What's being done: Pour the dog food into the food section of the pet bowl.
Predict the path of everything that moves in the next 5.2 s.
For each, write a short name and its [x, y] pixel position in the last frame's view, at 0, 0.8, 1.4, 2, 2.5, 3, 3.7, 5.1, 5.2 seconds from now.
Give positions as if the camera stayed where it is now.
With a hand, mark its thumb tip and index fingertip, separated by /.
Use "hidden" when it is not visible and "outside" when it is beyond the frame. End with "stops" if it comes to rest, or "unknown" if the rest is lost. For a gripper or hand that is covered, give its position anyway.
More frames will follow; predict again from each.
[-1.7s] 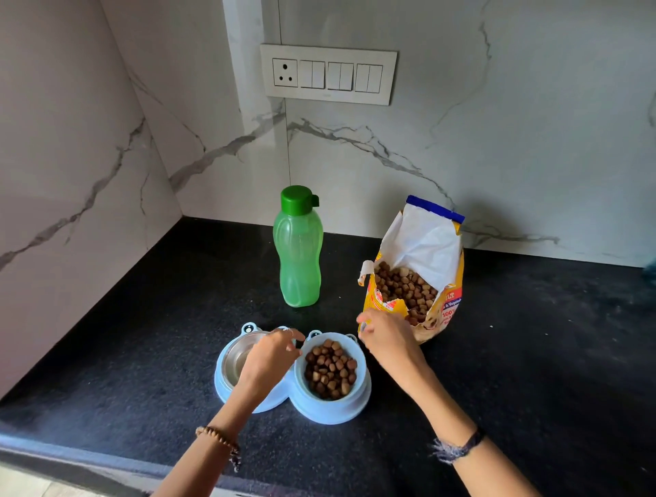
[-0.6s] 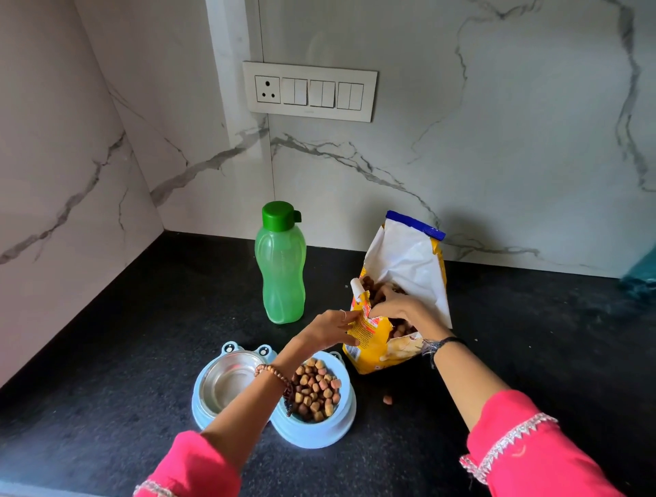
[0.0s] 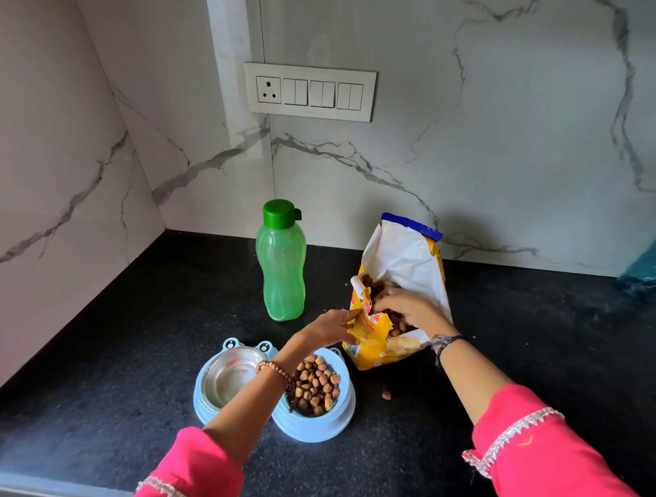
single brown kibble piece: [386, 395] [386, 395] [386, 395] [386, 395] [375, 378] hidden hidden hidden hidden
left hand: [354, 347]/[357, 310] [316, 333]/[323, 323] [285, 361]/[300, 344] [348, 375]/[350, 354] [336, 350]/[338, 337] [361, 336]/[348, 298] [405, 358]/[350, 305] [370, 347]/[350, 296] [371, 346]/[350, 296]
right hand: [368, 310]/[371, 304] [353, 291]/[356, 288] [317, 382]/[305, 365] [385, 377]/[379, 374] [368, 379]/[365, 372] [385, 273]/[387, 266] [433, 333]/[442, 309] [402, 351]/[402, 308] [401, 350]/[402, 308]

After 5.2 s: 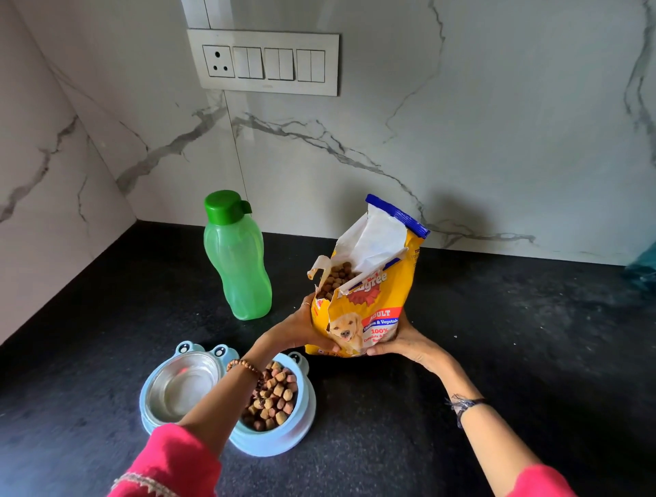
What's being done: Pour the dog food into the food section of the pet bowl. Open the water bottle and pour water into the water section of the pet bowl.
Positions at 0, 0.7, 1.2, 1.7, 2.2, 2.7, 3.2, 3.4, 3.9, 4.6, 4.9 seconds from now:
left hand: [335, 350]/[319, 293] [305, 332]/[303, 313] [243, 307]/[253, 302] [214, 245]/[202, 216] [246, 211]/[232, 191] [234, 221]/[200, 176] [213, 224]/[199, 182] [231, 224]/[206, 159] [226, 224]/[210, 173] [237, 223]/[224, 181] [234, 222]/[225, 193]
right hand: [367, 355]/[376, 305] [363, 356]/[385, 345] [284, 339]/[291, 324] [227, 294]/[261, 258] [206, 271]/[249, 245] stops

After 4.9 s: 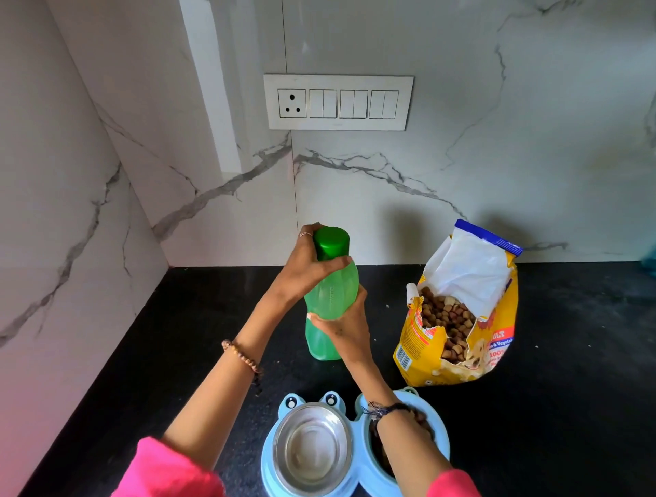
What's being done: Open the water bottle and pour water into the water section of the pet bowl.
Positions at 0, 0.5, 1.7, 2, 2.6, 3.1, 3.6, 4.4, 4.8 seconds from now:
green plastic water bottle: [331, 300] [332, 300] [329, 302] [324, 289] [361, 379] outside outside outside outside
green bottle cap: [331, 242] [331, 239] [256, 292] [255, 306] [262, 356] [242, 454] [246, 478] stops
left hand: [353, 260]/[324, 230] [354, 250]/[314, 232] [250, 268]/[261, 281] [244, 282]/[262, 300] [248, 337]/[273, 345] [227, 439]/[255, 438] [229, 462]/[257, 462] [224, 466]/[251, 455] [227, 464]/[253, 454]
right hand: [306, 316]/[343, 283] [306, 316]/[342, 283] [305, 319]/[343, 287] [297, 309]/[343, 274] [316, 405]/[382, 335] outside/[422, 479] outside outside outside

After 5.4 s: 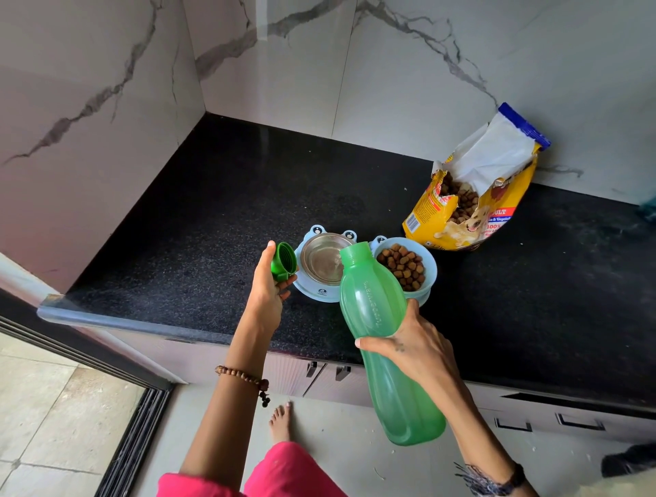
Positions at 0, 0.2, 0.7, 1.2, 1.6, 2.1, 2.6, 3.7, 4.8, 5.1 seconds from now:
green plastic water bottle: [385, 339] [385, 340] [386, 342] [386, 341] [386, 341] [385, 337] [383, 311] [375, 150] [358, 154] [357, 153]
green bottle cap: [283, 262] [284, 262] [284, 263] [284, 262] [283, 263] [284, 264] [307, 229] [343, 106] [357, 65] [379, 75]
left hand: [274, 244]/[285, 250] [276, 244]/[285, 250] [277, 245]/[288, 253] [276, 244]/[285, 251] [276, 245]/[287, 253] [277, 245]/[291, 255] [312, 210]/[330, 228] [343, 84]/[357, 97] [369, 69]/[348, 44] [391, 87]/[373, 50]
right hand: [356, 338]/[399, 309] [355, 338]/[398, 309] [355, 339]/[399, 312] [355, 339]/[398, 311] [354, 339]/[398, 309] [356, 334]/[402, 305] [356, 324]/[407, 281] [352, 162]/[391, 130] [338, 164]/[372, 137] [354, 185]/[371, 142]

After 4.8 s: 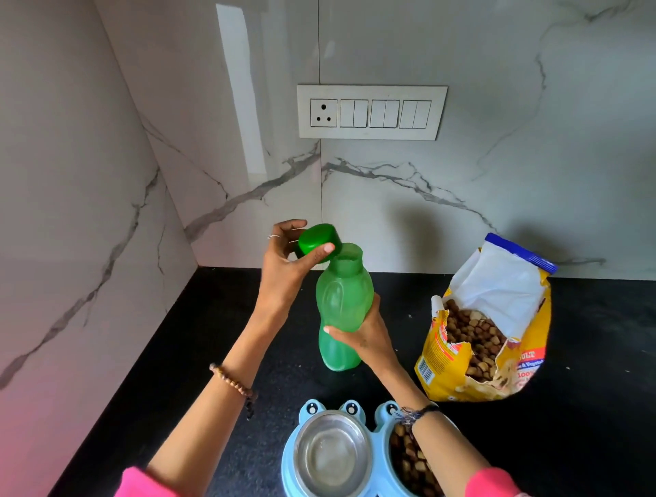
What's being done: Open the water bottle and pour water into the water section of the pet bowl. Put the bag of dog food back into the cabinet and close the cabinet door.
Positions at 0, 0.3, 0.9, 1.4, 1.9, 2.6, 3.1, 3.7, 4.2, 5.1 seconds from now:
yellow Pedigree dog food bag: [488, 324] [488, 324] [488, 324] [488, 324] [488, 324] [488, 324] [488, 324] [488, 324] [500, 326] [469, 319]
green bottle cap: [320, 242] [345, 245] [344, 258] [347, 257] [344, 258] [345, 264] [344, 257] stops
left hand: [331, 248]/[307, 224] [360, 257]/[334, 224] [359, 329]/[331, 280] [356, 329]/[337, 288] [356, 329]/[335, 288] [357, 330]/[335, 290] [355, 327]/[334, 287] [360, 345]/[326, 313] [470, 404]/[434, 357] [462, 399]/[427, 336]
right hand: [323, 330]/[355, 287] [345, 347]/[356, 291] [354, 263]/[326, 249] [346, 242]/[336, 230] [353, 264]/[328, 248] [318, 250]/[361, 243] [334, 274]/[327, 245] [395, 285]/[390, 266] [550, 385]/[549, 396] [495, 406]/[484, 346]

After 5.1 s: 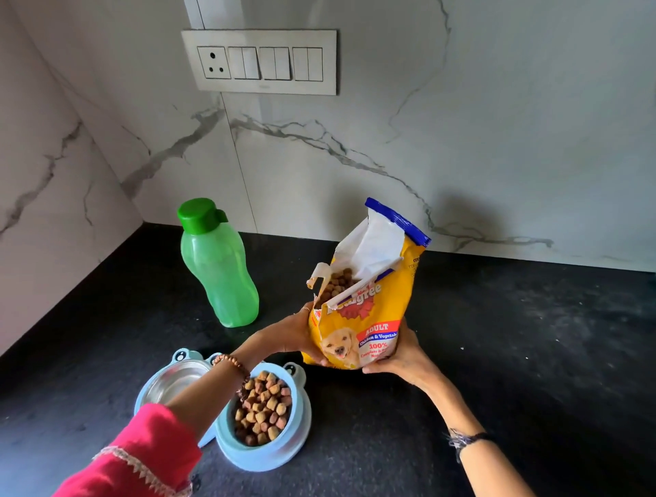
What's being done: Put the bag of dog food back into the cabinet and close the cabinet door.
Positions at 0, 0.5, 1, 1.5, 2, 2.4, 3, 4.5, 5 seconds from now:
yellow Pedigree dog food bag: [366, 290] [364, 264] [326, 102] hidden hidden hidden outside hidden hidden
left hand: [327, 364]/[323, 303] [326, 339]/[320, 286] [230, 254]/[241, 164] unknown
right hand: [358, 375]/[378, 318] [352, 348]/[378, 292] [325, 255]/[366, 167] unknown

